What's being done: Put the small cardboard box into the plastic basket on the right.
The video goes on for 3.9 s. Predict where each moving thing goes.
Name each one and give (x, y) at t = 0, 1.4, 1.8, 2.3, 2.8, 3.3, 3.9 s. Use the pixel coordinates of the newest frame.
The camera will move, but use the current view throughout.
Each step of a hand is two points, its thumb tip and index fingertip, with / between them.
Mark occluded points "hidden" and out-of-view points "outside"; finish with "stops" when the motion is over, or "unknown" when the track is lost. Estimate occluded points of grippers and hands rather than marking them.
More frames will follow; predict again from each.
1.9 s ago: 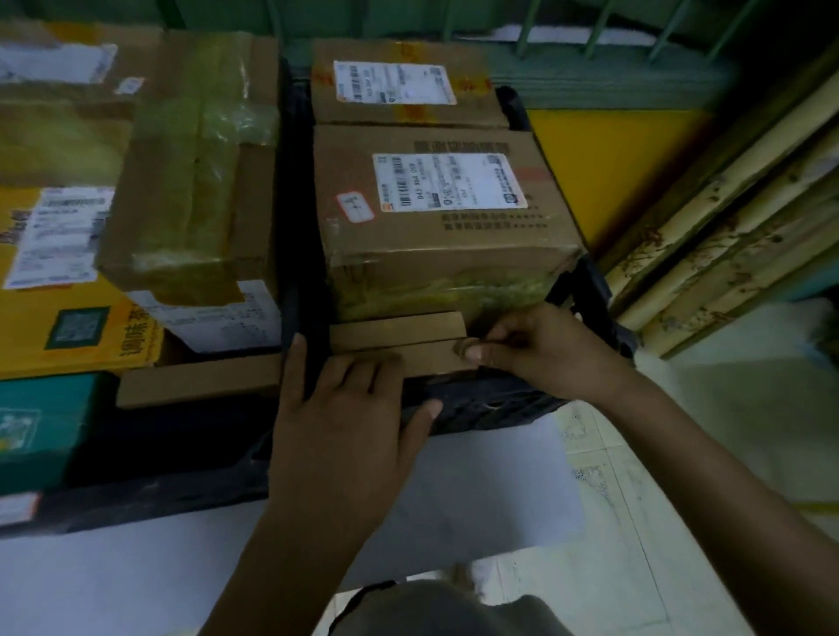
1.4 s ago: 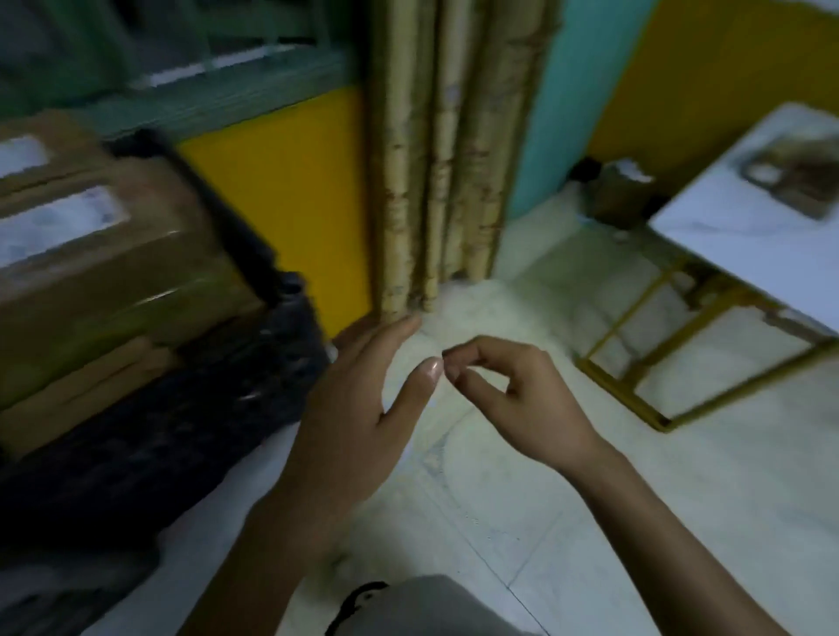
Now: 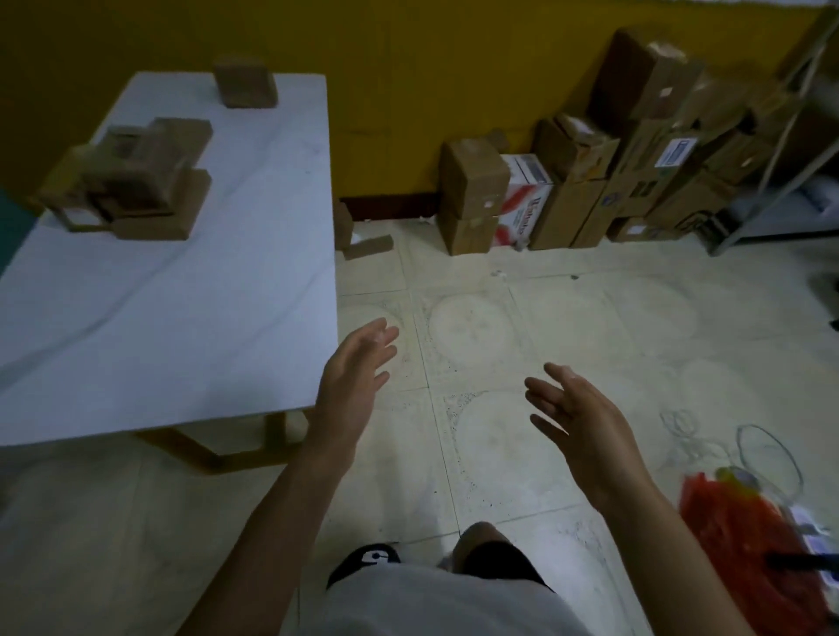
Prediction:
flat cardboard mailer with white label: (184, 136) (184, 136) (184, 136) (169, 153) (220, 119) (198, 94) (203, 75)
left hand: (378, 332)/(388, 317) (246, 138)/(247, 139) (190, 188)/(180, 211) (215, 130)/(206, 136) (231, 110)/(200, 137) (220, 89)/(208, 94) (202, 73)/(167, 94)
right hand: (561, 373)/(542, 364) (298, 111)/(292, 117) (218, 136)/(219, 147) (182, 136)/(186, 119) (229, 90)/(218, 89) (220, 71)/(209, 63) (220, 51)/(202, 47)

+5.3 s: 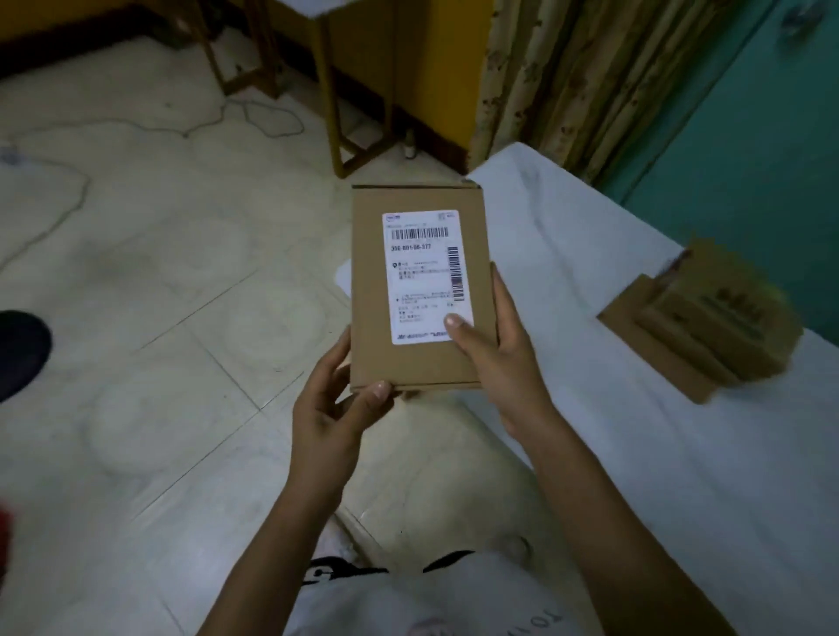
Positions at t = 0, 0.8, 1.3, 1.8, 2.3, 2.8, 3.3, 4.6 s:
flat cardboard mailer with white label: (419, 286) (77, 142) outside outside outside outside outside hidden
left hand: (395, 382)/(357, 322) (47, 175)/(31, 164) (52, 3)/(53, 6) outside outside outside outside outside
right hand: (447, 319)/(483, 261) (125, 168)/(148, 148) outside outside outside outside outside outside

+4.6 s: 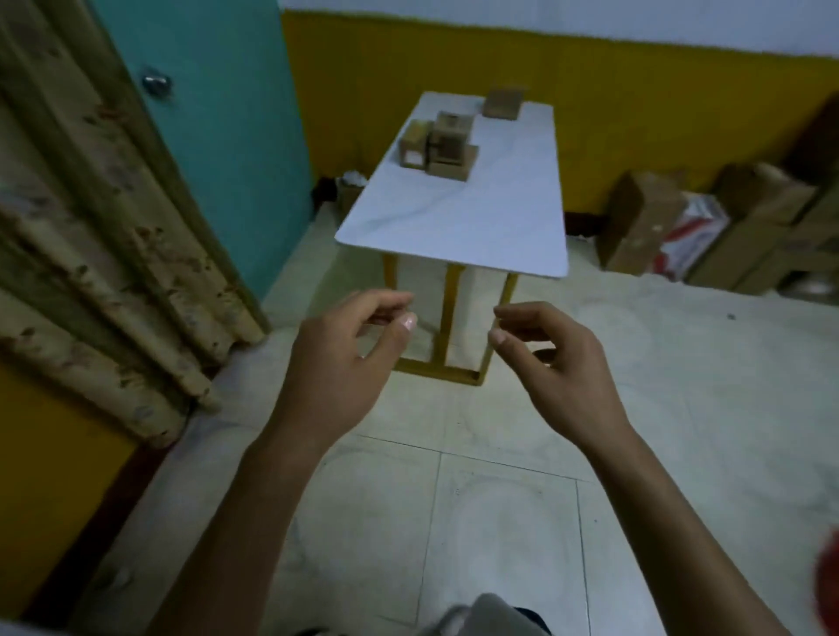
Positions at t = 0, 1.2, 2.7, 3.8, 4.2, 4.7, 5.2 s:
flat cardboard mailer with white label: (454, 167) (454, 167) (454, 167) (499, 101) (505, 96) (557, 121) (722, 215)
left hand: (409, 317)/(417, 293) (645, 126)/(668, 145) (468, 161)/(458, 171) (532, 97)/(525, 109) (554, 93)/(542, 102) (606, 113)/(605, 127) (765, 191)/(764, 211)
right hand: (492, 330)/(490, 310) (814, 151)/(752, 168) (479, 127)/(472, 138) (538, 91)/(515, 98) (546, 95)/(523, 87) (583, 101)/(562, 103) (709, 185)/(698, 180)

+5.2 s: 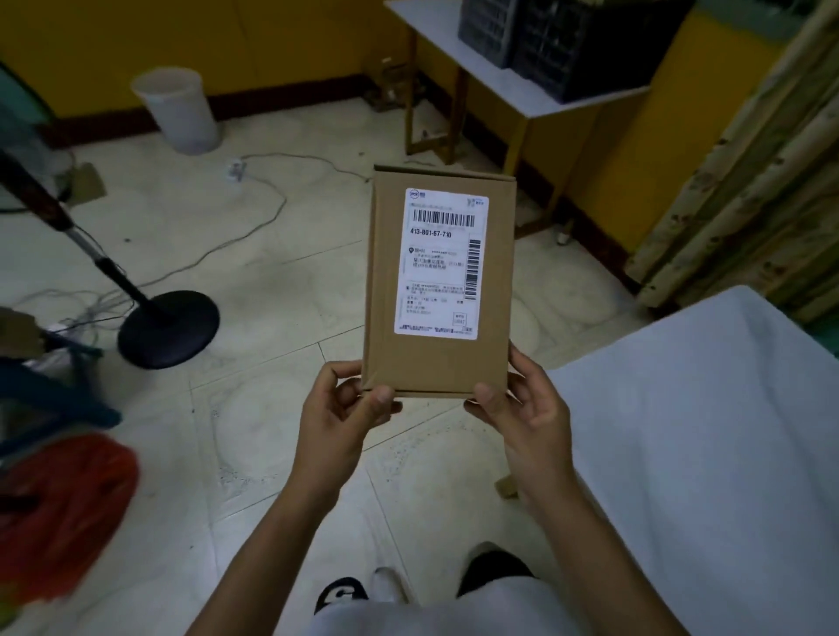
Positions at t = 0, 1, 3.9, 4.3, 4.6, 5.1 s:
flat cardboard mailer with white label: (438, 282) (363, 52) hidden hidden outside outside
left hand: (388, 388)/(375, 365) (321, 78)/(322, 53) outside/(570, 1) outside outside outside
right hand: (476, 385)/(500, 341) (379, 84)/(382, 66) unknown

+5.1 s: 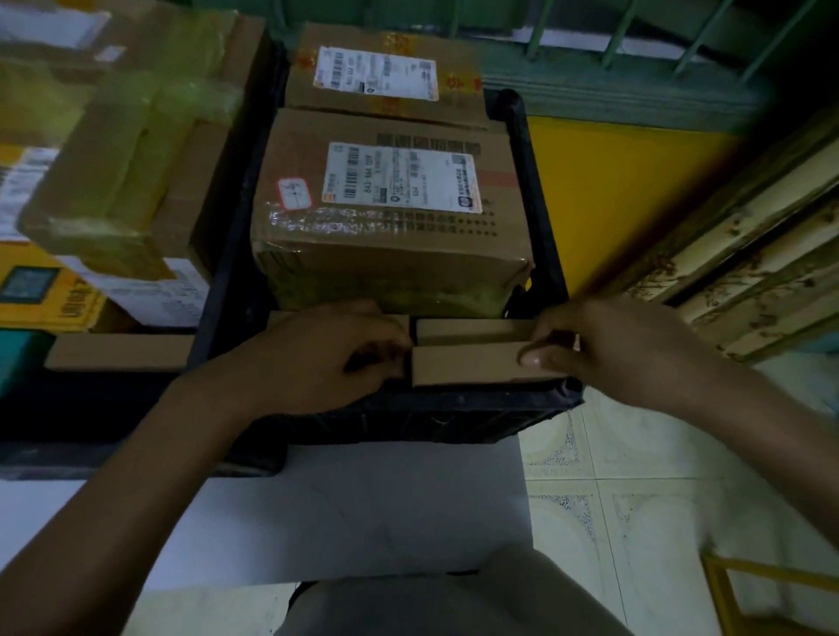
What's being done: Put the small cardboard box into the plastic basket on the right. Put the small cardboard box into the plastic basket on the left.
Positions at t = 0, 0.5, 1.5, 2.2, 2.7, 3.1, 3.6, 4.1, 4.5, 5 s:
left hand: (400, 365)/(421, 351) (418, 297)/(439, 308) unknown
right hand: (515, 349)/(529, 343) (595, 310)/(602, 336) unknown

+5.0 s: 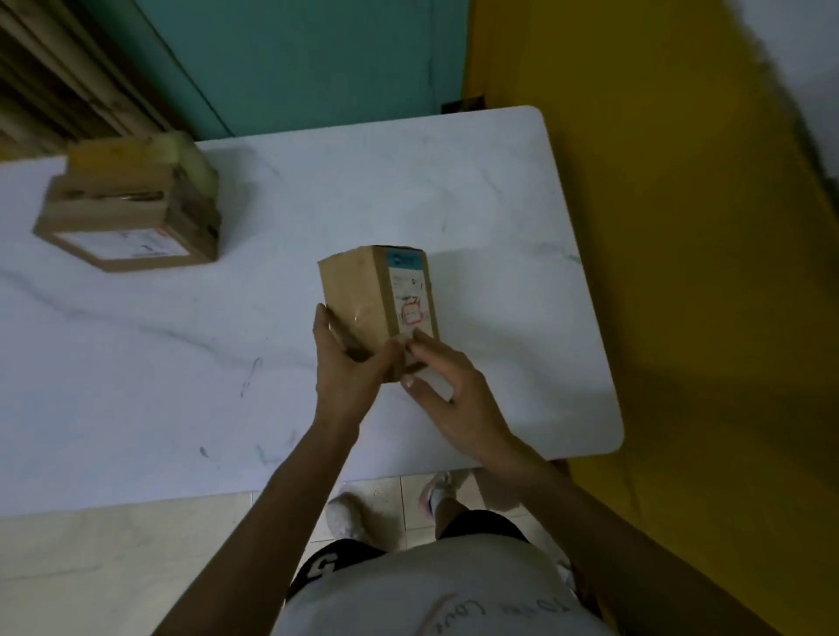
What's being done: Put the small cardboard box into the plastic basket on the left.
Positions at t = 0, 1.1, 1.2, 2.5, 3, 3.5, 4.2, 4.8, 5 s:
small cardboard box with blue-striped label: (378, 308) (225, 442) (216, 438) (256, 361) (245, 376) (95, 482) outside outside outside
left hand: (404, 333)/(332, 296) outside/(68, 571) outside/(58, 584) outside/(122, 490) outside/(129, 535) outside outside outside outside
right hand: (401, 377)/(396, 336) (134, 511)/(138, 422) (108, 504)/(128, 402) outside/(291, 435) (263, 557)/(275, 465) (154, 556)/(137, 550) outside outside outside

